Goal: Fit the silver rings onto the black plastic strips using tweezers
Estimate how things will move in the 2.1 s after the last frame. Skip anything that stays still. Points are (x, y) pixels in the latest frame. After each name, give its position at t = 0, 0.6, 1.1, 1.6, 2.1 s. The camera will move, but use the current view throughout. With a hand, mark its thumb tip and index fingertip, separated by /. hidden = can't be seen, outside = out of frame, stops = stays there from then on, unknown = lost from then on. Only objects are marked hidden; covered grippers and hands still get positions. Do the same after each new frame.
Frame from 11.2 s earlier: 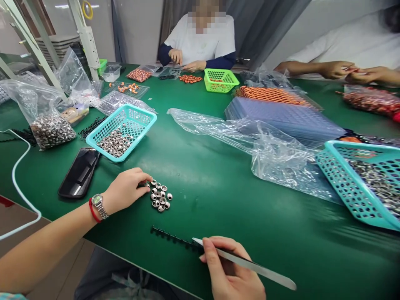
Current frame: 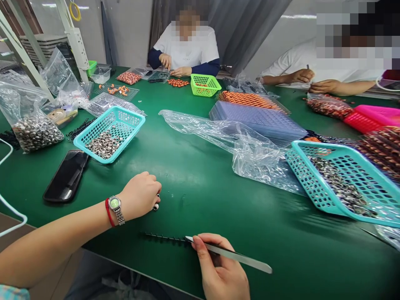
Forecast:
metal tweezers with white tips: (229, 254) (225, 255) (239, 268) (225, 262) (227, 264)
black plastic strip with pegs: (169, 239) (180, 242) (179, 243) (171, 241) (173, 240)
silver ring: hidden (170, 242) (166, 239) (164, 229) (163, 240)
left hand: (156, 197)/(154, 199) (165, 244)/(175, 244) (169, 248)/(175, 240) (165, 238)/(168, 232) (165, 247)/(168, 238)
right hand: (195, 237)/(194, 243) (193, 238)/(191, 242) (198, 246)/(198, 248) (189, 246)/(189, 250) (189, 248)/(190, 250)

